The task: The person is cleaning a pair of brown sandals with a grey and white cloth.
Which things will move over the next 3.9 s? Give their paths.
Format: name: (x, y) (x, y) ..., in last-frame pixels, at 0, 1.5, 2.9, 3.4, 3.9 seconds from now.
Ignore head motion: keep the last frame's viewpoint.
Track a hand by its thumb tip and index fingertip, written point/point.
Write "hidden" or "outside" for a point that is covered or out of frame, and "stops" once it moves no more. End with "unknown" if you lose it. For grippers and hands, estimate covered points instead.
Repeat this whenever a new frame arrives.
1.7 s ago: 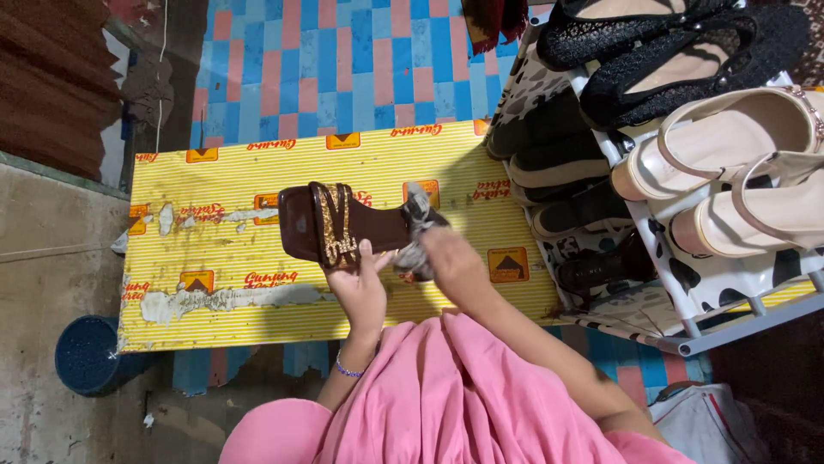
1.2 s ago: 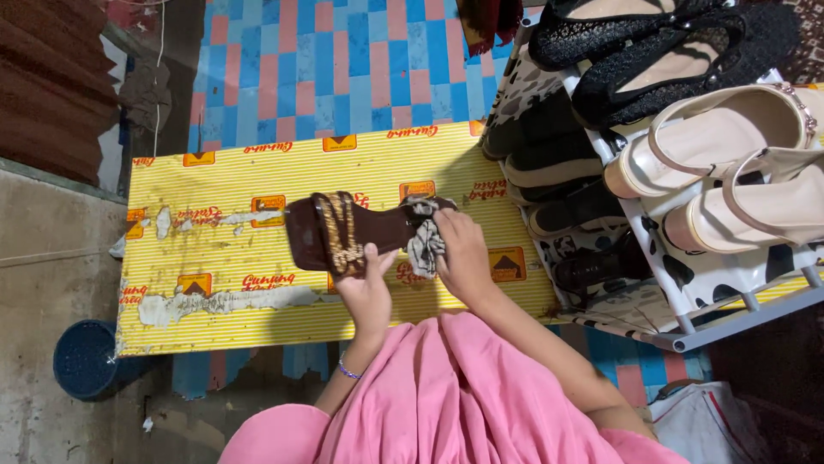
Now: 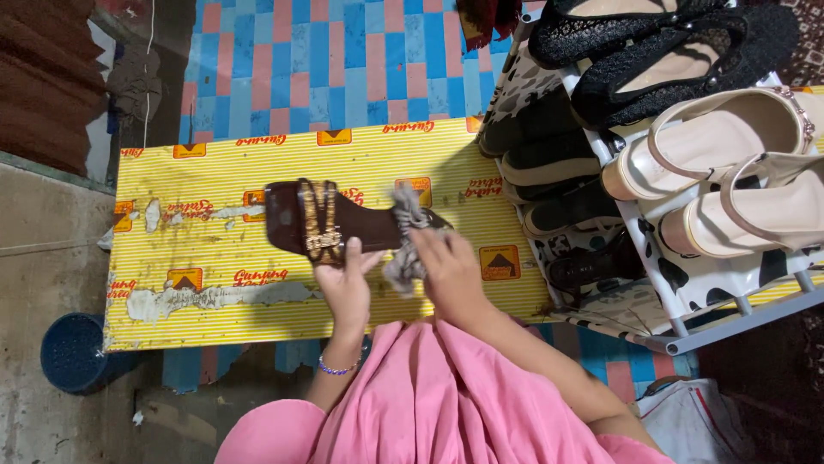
brown sandal with gold straps: (350, 224) (361, 227) (399, 214) (421, 230) (417, 241)
grey and white striped cloth: (408, 238) (408, 247) (418, 258) (428, 272) (411, 268)
left hand: (358, 240)/(357, 238) (364, 244)/(365, 241) (391, 240)/(394, 235) (407, 248)/(406, 239) (399, 261)/(403, 237)
right hand: (432, 271)/(413, 234) (434, 288)/(414, 241) (441, 280)/(406, 237) (446, 274)/(425, 233) (433, 297)/(401, 267)

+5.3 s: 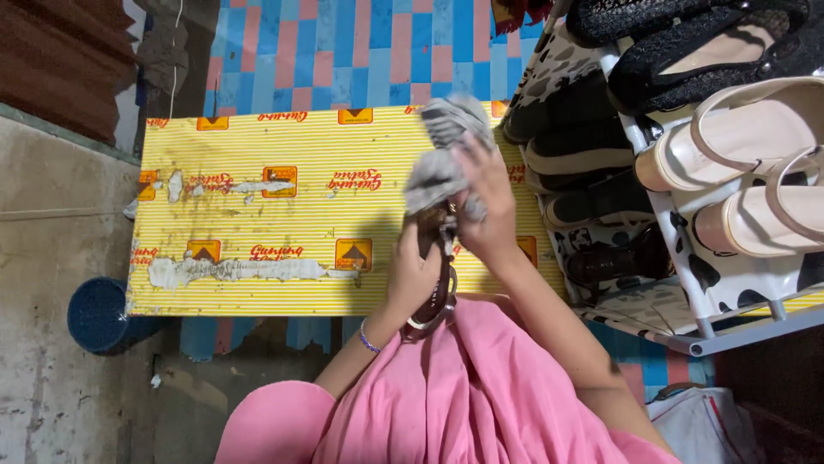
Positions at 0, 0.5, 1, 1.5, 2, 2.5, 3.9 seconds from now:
brown sandal with gold straps: (434, 235) (441, 232) (415, 223) (417, 230) (404, 209) (408, 201) (392, 189)
grey and white striped cloth: (449, 157) (487, 200) (442, 196) (511, 144) (413, 248) (423, 245) (413, 249)
left hand: (439, 238)/(433, 210) (443, 249)/(425, 211) (421, 233)/(404, 195) (418, 235)/(401, 209) (391, 209)/(382, 194) (379, 222)/(374, 174) (360, 212)/(355, 173)
right hand: (455, 191)/(455, 160) (465, 196)/(489, 145) (445, 200)/(433, 175) (507, 132)/(502, 134) (416, 264)/(412, 236) (434, 272)/(412, 240) (429, 264)/(402, 237)

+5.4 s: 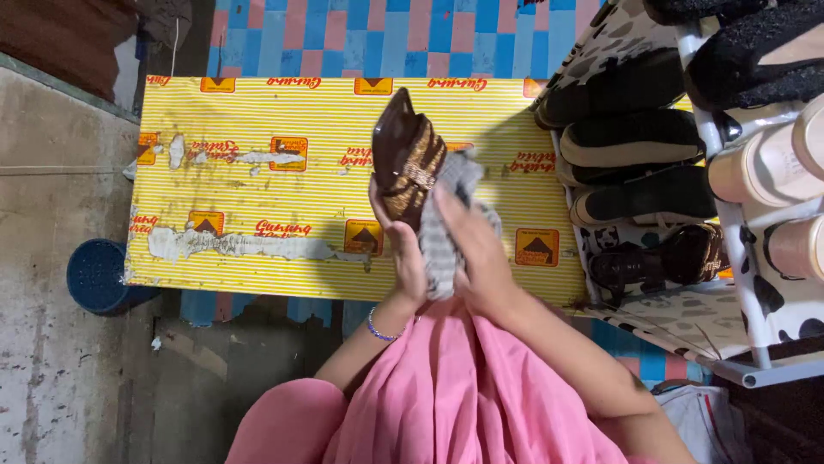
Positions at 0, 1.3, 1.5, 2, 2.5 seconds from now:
brown sandal with gold straps: (412, 191) (436, 201) (410, 180) (423, 180) (448, 190)
grey and white striped cloth: (451, 226) (469, 257) (450, 267) (462, 244) (467, 252)
left hand: (393, 225)/(374, 174) (399, 227)/(450, 226) (379, 207)/(416, 185) (389, 209)/(430, 187) (404, 214)/(444, 209)
right hand: (445, 247)/(444, 191) (449, 236)/(445, 202) (456, 285)/(434, 243) (466, 266)/(447, 222) (467, 257)/(444, 205)

